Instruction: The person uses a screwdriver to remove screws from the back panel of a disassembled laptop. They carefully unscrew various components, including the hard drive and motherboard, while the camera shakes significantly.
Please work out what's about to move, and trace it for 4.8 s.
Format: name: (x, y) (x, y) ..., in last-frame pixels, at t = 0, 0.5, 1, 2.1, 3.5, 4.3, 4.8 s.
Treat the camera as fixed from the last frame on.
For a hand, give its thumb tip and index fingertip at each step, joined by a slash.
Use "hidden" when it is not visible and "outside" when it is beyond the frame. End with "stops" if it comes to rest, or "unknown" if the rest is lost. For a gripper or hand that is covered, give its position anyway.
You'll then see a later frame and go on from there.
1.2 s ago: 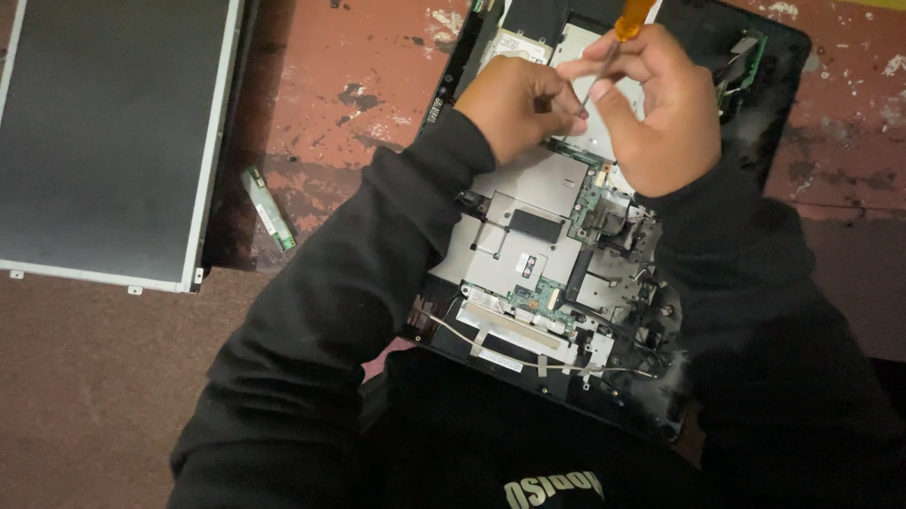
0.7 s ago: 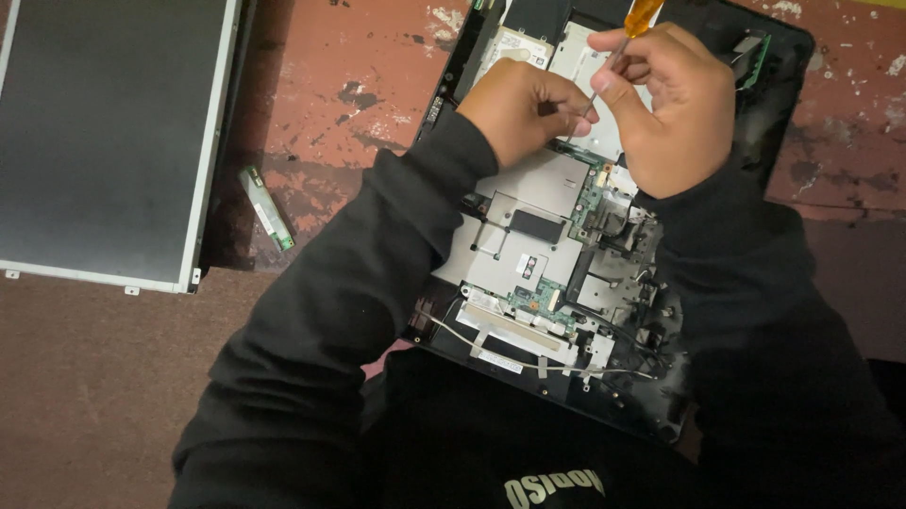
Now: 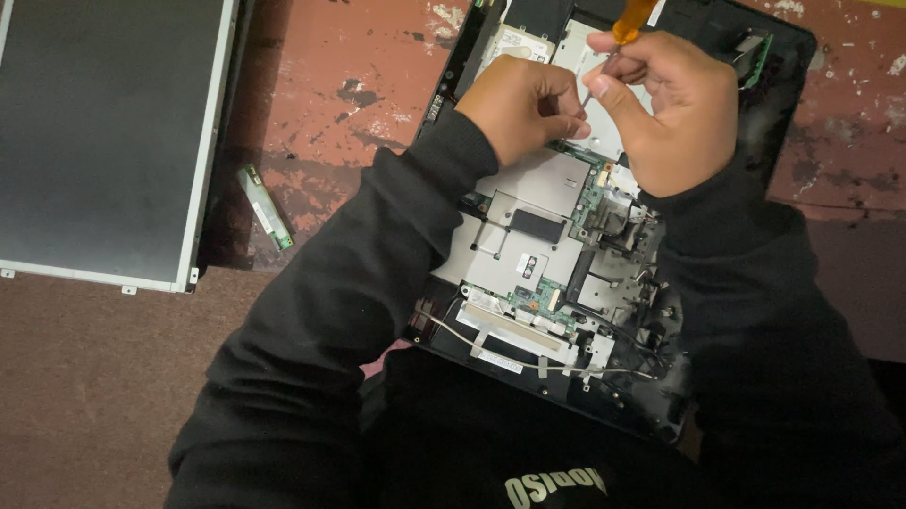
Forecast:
orange-handled screwdriver: (624, 33) (636, 40) (634, 33) (641, 35) (638, 69) (671, 59) (721, 48)
left hand: (589, 130)/(567, 129) (594, 132)/(559, 128) (593, 122)/(555, 143) (596, 143)/(563, 125) (551, 130)/(565, 122) (563, 155)/(564, 137) (470, 69)/(470, 60)
right hand: (593, 72)/(603, 77) (588, 72)/(604, 60) (594, 75)/(602, 60) (597, 69)/(600, 51) (588, 91)/(598, 87) (609, 82)/(623, 75) (647, 70)/(668, 59)

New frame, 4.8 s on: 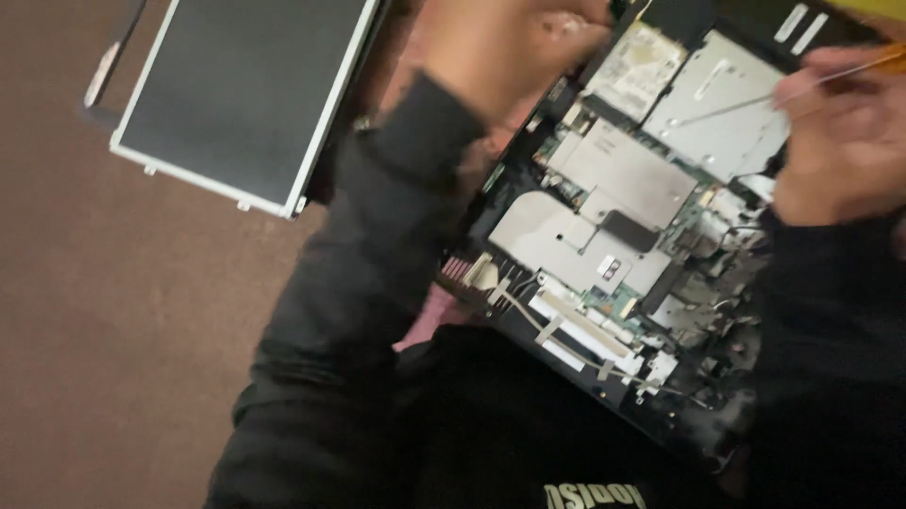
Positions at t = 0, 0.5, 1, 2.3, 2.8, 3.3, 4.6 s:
orange-handled screwdriver: (881, 61) (804, 120) (809, 130) outside outside outside outside
left hand: (596, 36)/(598, 27) (414, 194)/(409, 188) (401, 191)/(415, 195) (285, 164)/(281, 130) unknown
right hand: (785, 73)/(813, 64) (796, 98)/(802, 95) (810, 107)/(815, 97) outside (903, 186)/(893, 189) outside (740, 83)/(767, 31)

